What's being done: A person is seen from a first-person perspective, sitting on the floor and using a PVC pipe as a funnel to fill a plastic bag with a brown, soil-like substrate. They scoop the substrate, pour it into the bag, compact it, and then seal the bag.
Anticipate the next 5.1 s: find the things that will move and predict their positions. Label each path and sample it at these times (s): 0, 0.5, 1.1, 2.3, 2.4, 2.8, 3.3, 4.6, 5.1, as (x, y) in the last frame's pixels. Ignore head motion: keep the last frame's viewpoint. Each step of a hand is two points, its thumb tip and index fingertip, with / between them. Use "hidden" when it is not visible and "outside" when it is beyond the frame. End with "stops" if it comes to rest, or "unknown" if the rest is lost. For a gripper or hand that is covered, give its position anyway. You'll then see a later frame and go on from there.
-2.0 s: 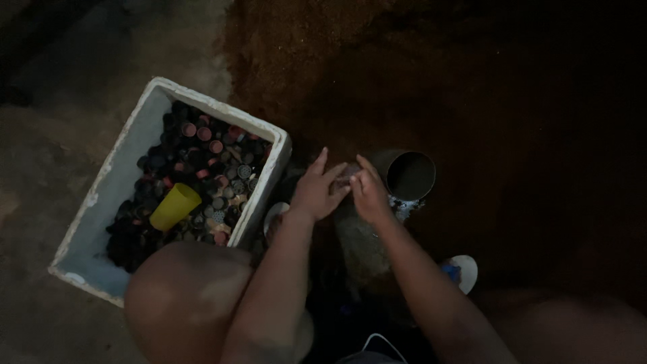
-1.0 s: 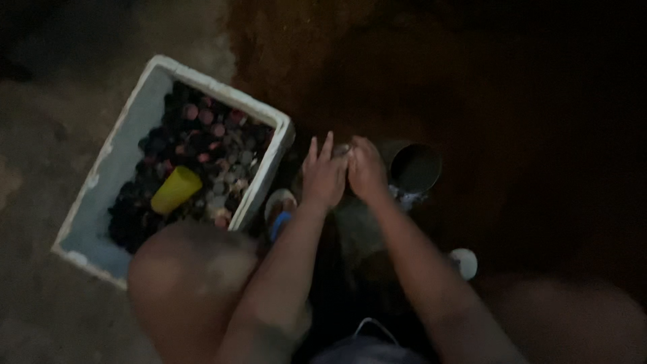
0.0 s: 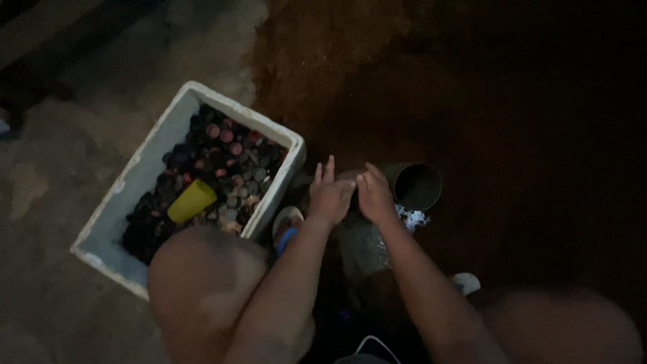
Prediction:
clear plastic bag of brown substrate: (351, 185) (363, 192) (359, 189) (358, 194) (359, 192) (350, 187) (353, 181) (359, 190) (357, 190)
left hand: (354, 184)/(354, 186) (352, 170)/(345, 161) (341, 172)/(346, 176) (351, 190)/(356, 193) (348, 188)/(349, 192) (346, 184)/(349, 187) (353, 187)/(357, 182) (355, 181)/(354, 181) (348, 202)/(357, 186)
right hand: (359, 176)/(359, 185) (377, 159)/(377, 159) (361, 205)/(360, 194) (359, 188)/(356, 190) (350, 192)/(357, 169) (352, 193)/(353, 184) (358, 184)/(356, 187) (363, 179)/(360, 179) (347, 215)/(370, 172)

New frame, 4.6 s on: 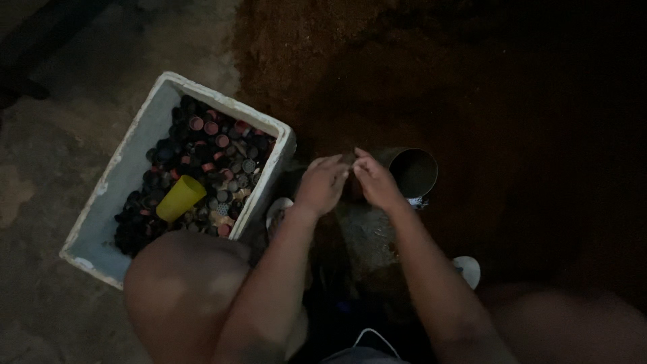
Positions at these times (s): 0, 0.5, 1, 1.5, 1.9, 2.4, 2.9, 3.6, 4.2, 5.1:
clear plastic bag of brown substrate: (351, 180) (347, 182) (345, 177) (342, 176) (343, 174) (331, 175) (333, 171) (348, 176) (345, 175) (343, 174)
left hand: (346, 170)/(345, 170) (339, 195)/(348, 176) (343, 176)/(345, 186) (345, 176)/(345, 186) (346, 177)/(347, 187) (306, 153)/(311, 159) (317, 144)/(325, 150) (324, 145)/(332, 153) (355, 200)/(354, 182) (346, 170)/(352, 178)
right hand: (355, 168)/(353, 167) (339, 207)/(362, 160) (346, 198)/(345, 156) (341, 196)/(346, 159) (345, 183)/(351, 151) (341, 162)/(335, 159) (340, 163)/(339, 157) (326, 205)/(373, 170) (339, 197)/(368, 152) (335, 184)/(344, 148)

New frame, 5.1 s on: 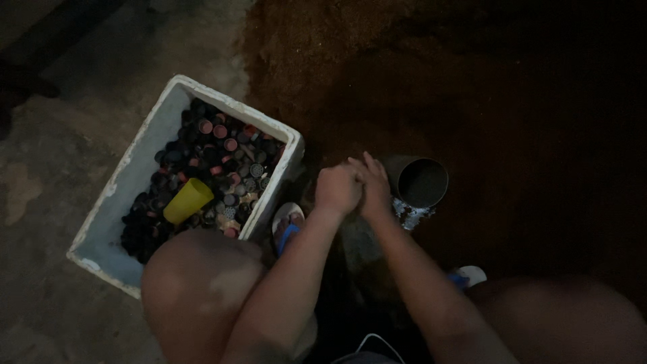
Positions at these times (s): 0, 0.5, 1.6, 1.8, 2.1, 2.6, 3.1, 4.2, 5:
left hand: (357, 176)/(364, 184) (357, 159)/(362, 155) (332, 157)/(330, 160) (336, 158)/(330, 161) (341, 162)/(334, 162) (346, 152)/(341, 147) (356, 161)/(345, 164) (237, 158)/(239, 162) (204, 235)/(205, 231)
right hand: (346, 189)/(355, 154) (347, 183)/(353, 161) (346, 165)/(351, 145) (344, 166)/(345, 162) (346, 166)/(349, 164) (364, 166)/(369, 149) (420, 171)/(434, 179) (292, 149)/(296, 149) (241, 207)/(245, 201)

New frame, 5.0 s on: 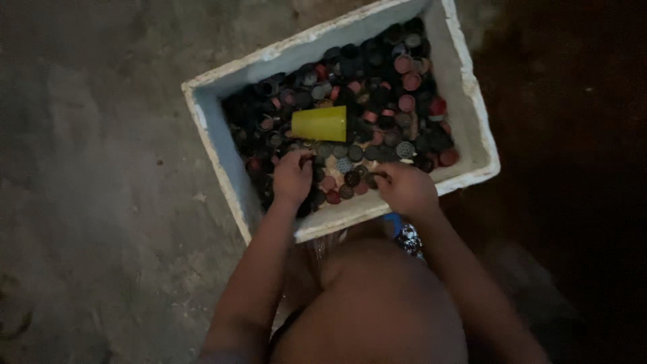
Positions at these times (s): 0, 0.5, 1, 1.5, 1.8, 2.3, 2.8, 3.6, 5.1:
clear plastic bag of brown substrate: (511, 271) (511, 271) (511, 271) (511, 271) (511, 271) (511, 271) (518, 277) (531, 287) (523, 265)
dark plastic bottle cap: (355, 153) (355, 153) (355, 153) (354, 154) (385, 154) outside hidden hidden hidden
dark plastic bottle cap: (372, 153) (372, 153) (374, 155) (399, 150) (435, 153) outside hidden hidden hidden
left hand: (307, 159)/(308, 152) (339, 164)/(338, 159) (348, 163)/(346, 149) (357, 163)/(348, 148) (387, 164)/(382, 140) outside (610, 362)/(602, 341) (527, 261)/(525, 258) (492, 275)/(531, 227)
right hand: (376, 177)/(378, 170) (366, 181)/(373, 156) (368, 163)/(383, 138) (385, 152)/(402, 137) (418, 159)/(440, 140) outside outside/(624, 283) (565, 301)/(551, 281) (519, 270)/(515, 271)

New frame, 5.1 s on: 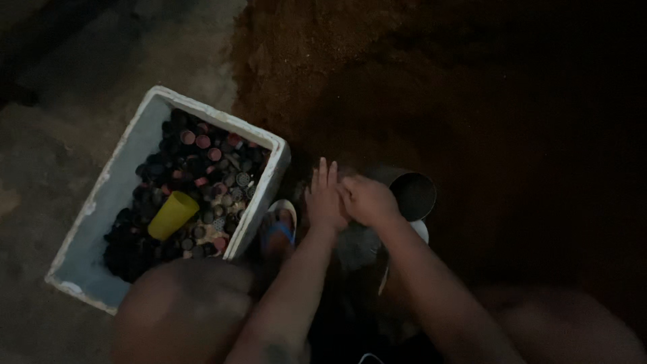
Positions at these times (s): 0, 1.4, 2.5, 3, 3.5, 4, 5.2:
clear plastic bag of brown substrate: (345, 187) (360, 193) (353, 199) (342, 191) stops
dark plastic bottle cap: hidden hidden (348, 188) (343, 187) (337, 193) stops
left hand: (347, 210)/(331, 161) (352, 183)/(359, 172) (349, 198)/(344, 162) (340, 199)/(341, 176) (347, 198)/(340, 185) (344, 199)/(340, 188) (351, 195)/(349, 177)
right hand: (343, 192)/(348, 195) (360, 191)/(368, 170) (344, 195)/(338, 177) (337, 195)/(351, 177) (341, 184)/(351, 191) (345, 202)/(355, 190) (348, 194)/(350, 184)

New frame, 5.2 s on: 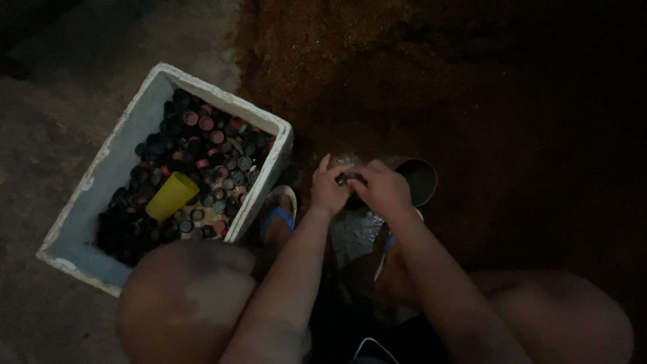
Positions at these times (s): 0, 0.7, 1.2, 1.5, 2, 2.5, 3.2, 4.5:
right hand: (352, 181)/(354, 171) (345, 185)/(362, 170) (343, 179)/(355, 183) (348, 179)/(359, 184) (341, 185)/(359, 183) (350, 178)/(358, 186) (361, 173)/(354, 179) (363, 172)/(363, 167)

